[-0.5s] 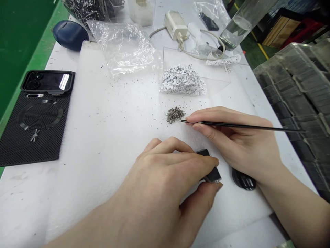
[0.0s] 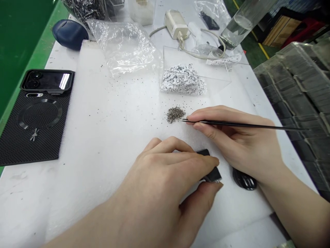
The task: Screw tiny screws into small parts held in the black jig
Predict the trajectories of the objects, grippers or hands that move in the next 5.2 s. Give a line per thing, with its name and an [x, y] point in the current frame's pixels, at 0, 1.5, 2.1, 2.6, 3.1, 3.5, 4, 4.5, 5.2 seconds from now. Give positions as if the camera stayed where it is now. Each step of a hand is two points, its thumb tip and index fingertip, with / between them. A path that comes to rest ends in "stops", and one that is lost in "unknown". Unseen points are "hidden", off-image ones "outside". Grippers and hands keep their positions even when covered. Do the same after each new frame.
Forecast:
black jig block: [206, 167] [199, 173] [199, 175] [198, 175] [199, 177] [198, 176] stops
left hand: [212, 179]/[212, 187] [210, 179]/[222, 169] [212, 180]/[219, 173] [211, 180]/[218, 174] [211, 181]/[224, 176] [212, 182]/[222, 175] [213, 183]/[219, 173] [212, 182]/[222, 175] [213, 182]/[218, 170]
right hand: [197, 128]/[190, 121] [263, 184]/[282, 189] [261, 189]/[266, 200] [257, 189]/[272, 200] [255, 190]/[269, 200] [259, 193]/[275, 205] [255, 188]/[272, 196] [259, 192]/[271, 204] [258, 193]/[266, 204]

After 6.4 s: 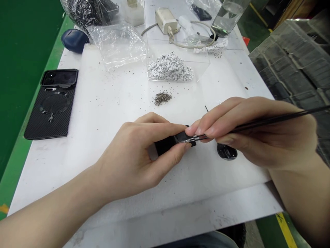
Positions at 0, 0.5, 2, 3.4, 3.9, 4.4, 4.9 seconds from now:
black tweezers: [257, 123] [255, 124] [200, 132] stops
black jig block: [175, 143] [175, 143] [177, 140] [175, 144] [175, 145] [176, 143] [186, 143]
small black-handled screwdriver: [224, 145] [224, 145] [217, 136] hidden [204, 147] hidden [230, 133]
left hand: [186, 147]/[196, 144] [187, 147]/[195, 138] [188, 146]/[191, 133] [187, 147]/[198, 147] [187, 150]/[199, 147] [189, 147]/[195, 131] [186, 142]/[184, 142]
right hand: [211, 143]/[205, 138] [211, 143]/[206, 137] [212, 130]/[202, 111] unknown

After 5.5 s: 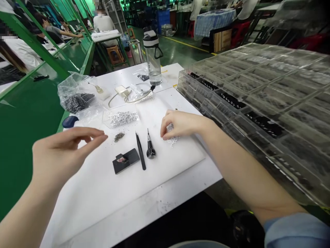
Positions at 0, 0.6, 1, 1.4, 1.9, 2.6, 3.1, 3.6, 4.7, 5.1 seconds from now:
black tweezers: [141, 151] [141, 151] [141, 151] [141, 151] [141, 151] [141, 151] [141, 151] [141, 151] [122, 127] [125, 130]
black jig block: [126, 161] [126, 161] [127, 160] [126, 163] [124, 167] [121, 168] [122, 169] [123, 169] [122, 171] [125, 165]
left hand: [108, 134]/[103, 134] [116, 119]/[118, 118] [133, 163]/[133, 150] [131, 161]/[132, 151] [130, 163]/[134, 155] [129, 166]/[136, 162] [129, 166]/[137, 163] [129, 169]/[138, 158] [127, 170]/[137, 161] [127, 169]/[134, 167]
right hand: [166, 138]/[164, 139] [165, 137]/[164, 139] [165, 131]/[163, 130] [151, 135]/[146, 137] [125, 160]/[115, 167] [129, 162]/[124, 166] [131, 163]/[126, 164] [132, 159]/[134, 159] [114, 130]/[116, 135] [117, 139]/[117, 140]

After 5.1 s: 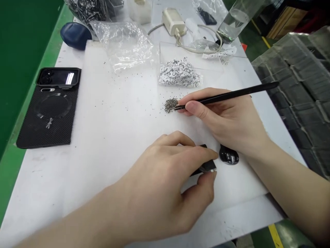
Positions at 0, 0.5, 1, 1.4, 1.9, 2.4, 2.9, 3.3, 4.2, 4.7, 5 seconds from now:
black tweezers: [227, 96] [225, 100] [237, 97] hidden outside outside outside hidden [227, 153] [225, 163] hidden
black jig block: [202, 163] [205, 162] [204, 160] [199, 167] [201, 167] [201, 167] [202, 167] [200, 167] [158, 106] [161, 109] [176, 127]
left hand: [209, 173]/[219, 171] [210, 174]/[214, 185] [209, 172]/[219, 162] [208, 171]/[222, 156] [210, 170]/[217, 166] [210, 171]/[219, 166] [211, 171]/[220, 166] [211, 171]/[222, 159] [131, 90]/[145, 82] [133, 92]/[149, 87] [160, 103]/[181, 102]
right hand: [183, 104]/[180, 105] [179, 110]/[177, 109] [191, 103]/[186, 102] unknown

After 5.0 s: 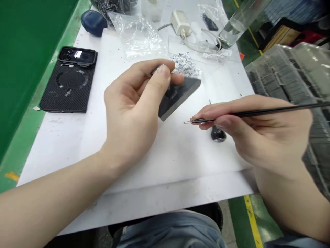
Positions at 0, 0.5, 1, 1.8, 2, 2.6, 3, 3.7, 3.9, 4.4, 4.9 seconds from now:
black tweezers: [258, 112] [298, 104] [280, 115] [274, 115] [274, 115] [274, 114] [273, 111] [271, 112] [270, 116] [271, 120] [278, 119]
black jig block: [177, 93] [191, 136] stops
left hand: [167, 74]/[182, 71] [200, 136]/[211, 134] [197, 136]/[209, 134] [197, 137]/[207, 133] [197, 137]/[206, 132] [197, 136]/[207, 132] [198, 137]/[208, 133] [199, 136]/[208, 133] [199, 137]/[209, 135] [200, 137]/[212, 135] [200, 137]/[212, 135]
right hand: [212, 120]/[209, 113] [243, 121]/[243, 116] [225, 132]/[230, 124] [224, 131]/[228, 122] [226, 131]/[228, 123] [228, 130]/[229, 123] [231, 127]/[226, 122] [227, 128]/[228, 122] [224, 130]/[228, 123] [223, 135]/[225, 129] [237, 128]/[237, 124]

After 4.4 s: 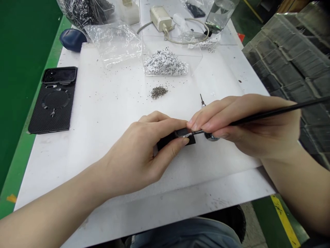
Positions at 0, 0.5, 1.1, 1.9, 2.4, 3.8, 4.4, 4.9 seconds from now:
black tweezers: [258, 116] [265, 115] [200, 71] [202, 77] [280, 76] [260, 98] [258, 97] [256, 100]
left hand: [185, 141]/[199, 137] [185, 142]/[200, 136] [183, 141]/[196, 131] [183, 142]/[196, 131] [182, 140]/[197, 132] [182, 140]/[196, 136] stops
right hand: [206, 139]/[204, 132] [218, 130]/[216, 126] [168, 86]/[168, 88] [169, 88]/[167, 88] [223, 105]/[215, 101] [210, 126]/[204, 125] [212, 127]/[208, 123] [211, 129]/[208, 124]

